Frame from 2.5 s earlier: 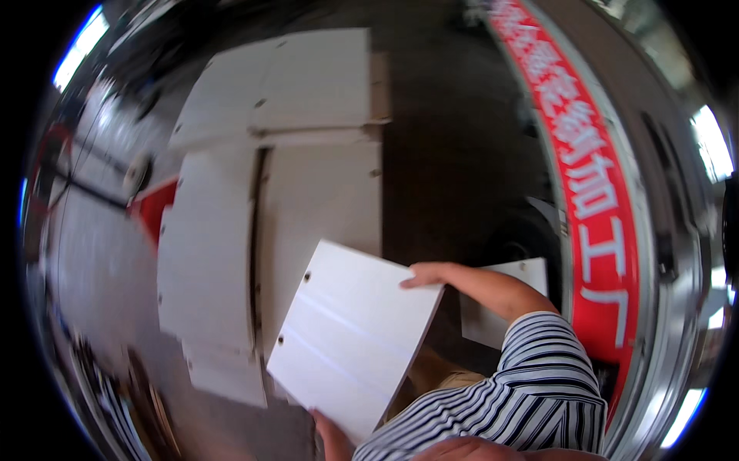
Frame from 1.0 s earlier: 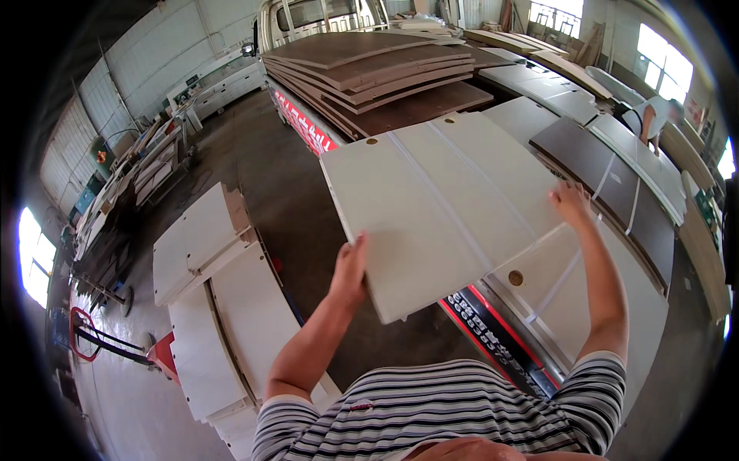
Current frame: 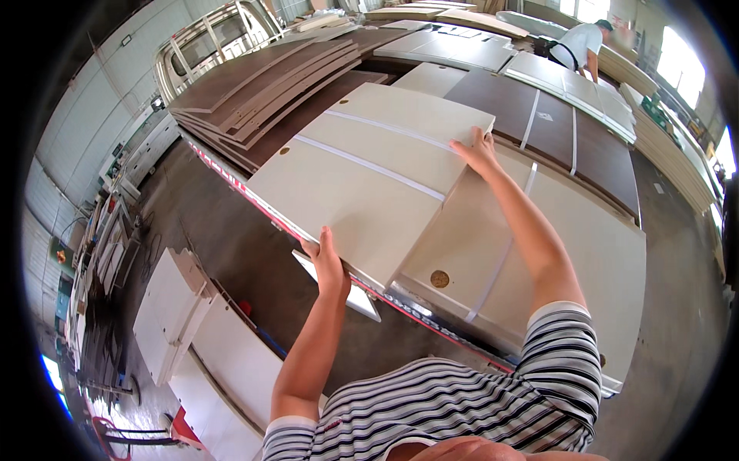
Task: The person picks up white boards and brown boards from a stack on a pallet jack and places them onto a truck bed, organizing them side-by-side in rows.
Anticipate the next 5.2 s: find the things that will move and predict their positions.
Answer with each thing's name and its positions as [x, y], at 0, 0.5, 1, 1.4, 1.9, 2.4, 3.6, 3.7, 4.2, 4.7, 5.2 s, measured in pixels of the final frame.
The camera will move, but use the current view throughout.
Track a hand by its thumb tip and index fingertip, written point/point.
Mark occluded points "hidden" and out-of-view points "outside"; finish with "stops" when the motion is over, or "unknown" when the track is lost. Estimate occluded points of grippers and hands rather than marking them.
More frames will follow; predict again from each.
strapped white board bundle: [369, 173] [383, 164] [374, 148] stops
strapped white board bundle: [176, 305] [176, 305] [176, 305] [176, 305] [176, 305] [171, 295] [210, 336] [211, 336] [201, 317] [340, 277] [556, 325]
left hand: [324, 229]/[306, 234] [335, 235]/[318, 233] [361, 205]/[324, 207] [337, 389]/[331, 388] [315, 429]/[322, 428] [281, 383]/[289, 384] [231, 404]/[243, 397] [232, 410]/[243, 402] [209, 412]/[219, 404] [228, 360]/[246, 342] [404, 319]/[424, 309]
right hand: [453, 141]/[474, 125] [485, 107]/[494, 97] [476, 114]/[476, 98] [291, 302]/[288, 295] [288, 333]/[295, 334] [204, 292]/[209, 294] [225, 287]/[228, 283] [227, 292]/[231, 288] [222, 312]/[224, 288] [492, 277]/[487, 253] [638, 317]/[631, 307]

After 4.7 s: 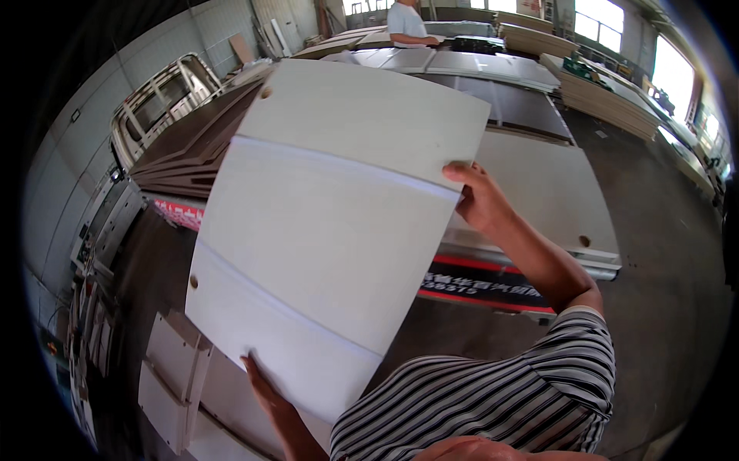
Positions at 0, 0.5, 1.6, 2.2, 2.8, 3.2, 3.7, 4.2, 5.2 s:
strapped white board bundle: [335, 225] [506, 213] [508, 189] [483, 194] stops
narrower strapped white board bundle: [171, 352] [171, 352] [171, 352] [171, 352] [171, 352] [171, 352] [171, 355] [190, 363] [186, 352]
left hand: [243, 359]/[258, 341] [397, 223]/[411, 224] [441, 241]/[446, 203] [417, 332]/[402, 312] [343, 429]/[338, 431] [327, 428]/[333, 431] [282, 399]/[293, 399] [219, 401]/[232, 397] [204, 418]/[216, 411]
right hand: [450, 172]/[441, 163] [602, 200]/[592, 198] [617, 238]/[614, 225] [571, 252]/[567, 239] [288, 355]/[295, 360] [229, 348]/[234, 350] [201, 352]/[206, 352] [236, 365]/[239, 366] [203, 322]/[203, 314]

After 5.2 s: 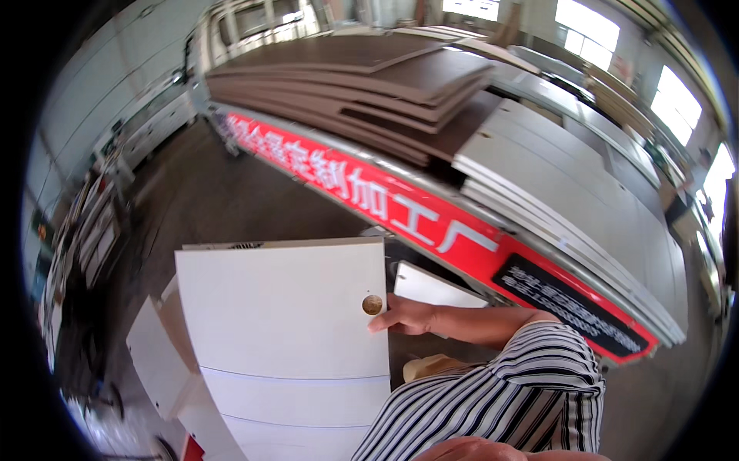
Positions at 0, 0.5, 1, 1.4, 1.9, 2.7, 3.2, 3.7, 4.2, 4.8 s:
narrower strapped white board bundle: [289, 352] [542, 224] [655, 228] [652, 200] [636, 175] [632, 169] stops
left hand: [274, 428]/[282, 414] [322, 330]/[335, 307] [584, 176]/[578, 186] [613, 155]/[596, 148] [607, 176]/[613, 168] [590, 147]/[585, 143] [591, 155]/[583, 149] [603, 180]/[590, 162] [612, 251]/[601, 226] [511, 401]/[499, 390]
right hand: [373, 328]/[354, 309] [634, 269]/[627, 244] [687, 269]/[682, 262] [678, 252]/[666, 257] [661, 232]/[663, 220] [658, 217]/[657, 210] [658, 219]/[658, 210] [650, 215]/[655, 209] [650, 228]/[652, 215] [538, 332]/[531, 324]

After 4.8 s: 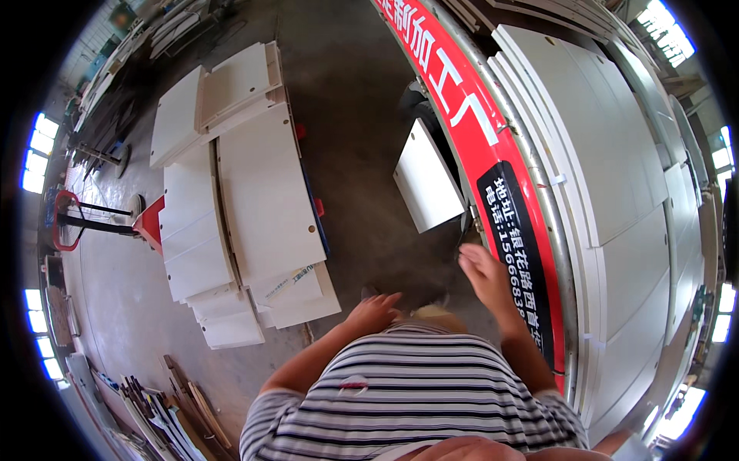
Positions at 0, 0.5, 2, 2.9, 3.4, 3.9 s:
small white board: [428, 179] [415, 174] [453, 394] hidden hidden hidden
left hand: [395, 316]/[396, 295] [336, 371]/[333, 371] [337, 273]/[336, 272] [368, 314]/[368, 314] [321, 325]/[320, 326] [334, 239]/[333, 240]
right hand: [465, 262]/[468, 249] [432, 175]/[440, 169] [440, 434]/[447, 432] [461, 387]/[468, 379] [423, 287]/[432, 284] [542, 208]/[570, 173]

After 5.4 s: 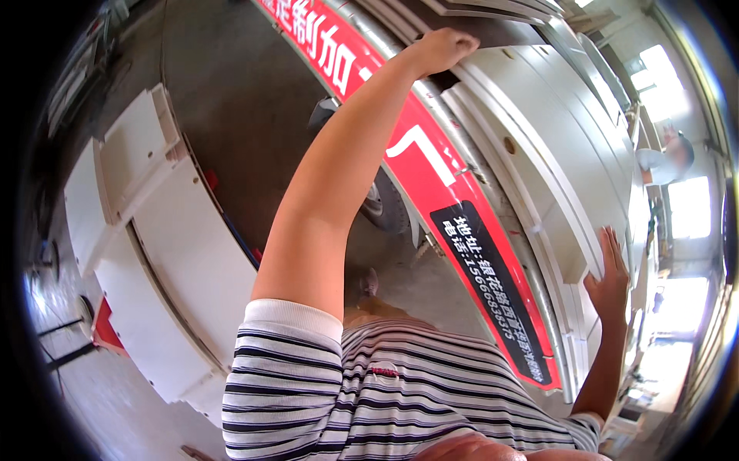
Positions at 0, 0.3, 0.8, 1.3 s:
strapped white board bundle: [560, 150] [552, 159] [555, 138] [552, 102]
left hand: [472, 45]/[473, 43] [399, 81]/[402, 78] [529, 106]/[517, 100] [537, 129]/[524, 127]
right hand: [595, 275]/[604, 231] [577, 286]/[593, 241] [540, 239]/[567, 193] [551, 230]/[577, 202]

